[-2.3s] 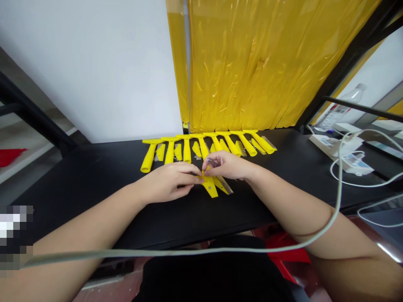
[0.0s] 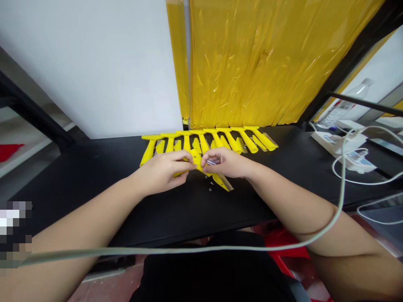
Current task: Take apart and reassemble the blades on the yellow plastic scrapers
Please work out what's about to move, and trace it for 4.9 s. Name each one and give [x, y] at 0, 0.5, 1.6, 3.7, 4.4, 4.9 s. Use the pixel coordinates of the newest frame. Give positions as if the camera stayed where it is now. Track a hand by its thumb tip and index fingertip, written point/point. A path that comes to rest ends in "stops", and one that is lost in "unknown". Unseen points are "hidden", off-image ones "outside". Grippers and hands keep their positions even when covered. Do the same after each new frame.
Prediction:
yellow scraper handle: [188, 166] [183, 160] [232, 108] [223, 126] [219, 129] [204, 128]
left hand: [186, 172]/[196, 171] [182, 166]/[189, 161] [221, 171]/[222, 158] [133, 139]/[137, 144] [132, 134]/[145, 139] [169, 142]/[171, 136]
right hand: [202, 172]/[202, 169] [211, 172]/[212, 172] [233, 124]/[232, 128] [224, 136]/[227, 138] [220, 138]/[223, 139] [208, 147]/[212, 144]

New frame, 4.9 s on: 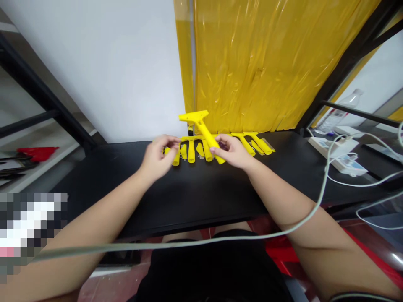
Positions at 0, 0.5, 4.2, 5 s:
yellow scraper handle: [206, 134] [187, 152] [142, 155] [142, 155]
small screwdriver: hidden [217, 150] hidden [284, 140]
left hand: [177, 145]/[179, 141] [188, 150]/[193, 149] [140, 145]/[139, 144] [141, 147]/[140, 145]

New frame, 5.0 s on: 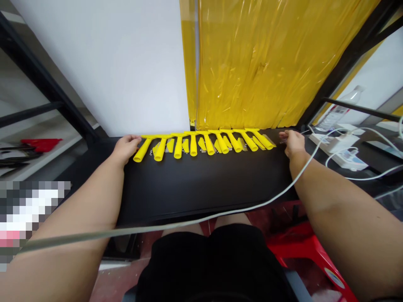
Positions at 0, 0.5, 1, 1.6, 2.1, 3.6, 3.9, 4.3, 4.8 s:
small screwdriver: [285, 135] [281, 129] [274, 134] [284, 129] [277, 129] [278, 128] [285, 132] hidden hidden
yellow scraper handle: [263, 139] [263, 139] [260, 139] [273, 120] [266, 121] [223, 167] [218, 176] [208, 180] [197, 168]
left hand: [143, 140]/[142, 139] [142, 142]/[140, 141] [141, 143]/[140, 141] [139, 141]/[138, 140] [132, 130]/[125, 138] [209, 184]/[224, 173] [205, 178]/[222, 170] [203, 177]/[207, 180] unknown
right hand: [286, 133]/[284, 133] [263, 137]/[273, 142] [259, 144]/[268, 146] [273, 133]/[274, 138] [269, 135]/[269, 140] [272, 133]/[277, 124] [283, 137]/[284, 132] [277, 143]/[277, 141] [269, 140]/[269, 140]

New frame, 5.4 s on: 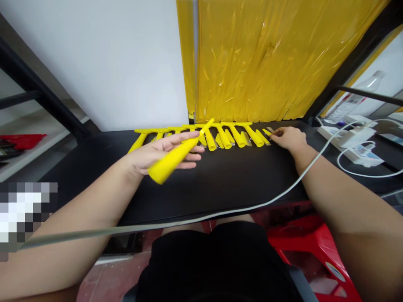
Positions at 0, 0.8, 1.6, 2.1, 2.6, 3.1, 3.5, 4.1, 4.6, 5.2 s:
yellow scraper handle: [183, 150] [187, 163] [186, 165] [185, 167] [187, 160] [185, 153] [189, 155] stops
metal scraper blade: hidden hidden hidden [215, 137] [224, 141] [221, 137] [211, 144] [212, 150] [213, 143] [211, 151]
left hand: [183, 157]/[196, 137] [191, 170]/[195, 156] [194, 174]/[194, 162] [196, 166]/[195, 163] [193, 164]/[191, 154] [190, 158]/[190, 151] [193, 161]/[196, 151] [194, 160]/[198, 152] stops

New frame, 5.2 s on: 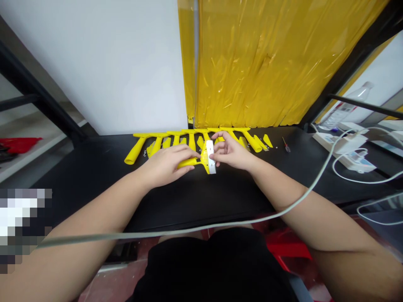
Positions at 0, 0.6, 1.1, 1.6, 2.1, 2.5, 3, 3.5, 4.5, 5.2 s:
yellow scraper handle: [189, 162] [196, 164] [197, 165] [197, 166] [196, 167] [196, 167] [196, 164] [196, 164] [195, 166] [199, 167]
metal scraper blade: [211, 157] [214, 161] [213, 163] [211, 163] [211, 163] [211, 163] [210, 161] [210, 161] [212, 170] [219, 168]
yellow clamp plate: [268, 141] [268, 141] [268, 141] [268, 140] [281, 127] [256, 124] [219, 159] [217, 156] [211, 157] [214, 162]
left hand: [193, 167]/[199, 159] [195, 171]/[214, 166] [195, 172]/[211, 169] [195, 171]/[210, 168] [195, 172]/[209, 169] [194, 172]/[210, 168] [195, 169]/[209, 166] [195, 168]/[208, 165] [195, 168]/[204, 166] [199, 171]/[210, 169]
right hand: [209, 159]/[213, 142] [210, 162]/[213, 157] [260, 127]/[259, 126] [263, 140]/[268, 138] [281, 129]/[289, 122] [255, 128]/[266, 125] [214, 160]/[215, 150] [213, 155]/[216, 142] [207, 157]/[209, 145] [209, 155]/[212, 147]

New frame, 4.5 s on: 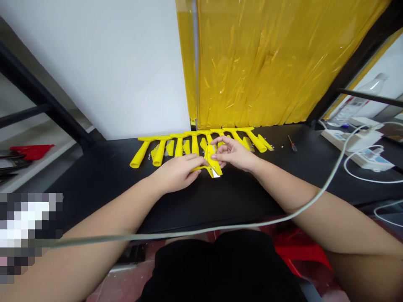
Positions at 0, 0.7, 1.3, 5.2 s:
yellow scraper handle: [199, 168] [202, 169] [203, 173] [197, 178]
yellow clamp plate: [213, 160] [216, 166] [218, 170] [212, 176]
left hand: [198, 170]/[207, 168] [203, 173]/[213, 171] [205, 177]/[215, 179] [200, 181]/[207, 181]
right hand: [210, 159]/[212, 146] [212, 157]/[215, 148] [213, 163]/[213, 156] [283, 144]/[283, 139]

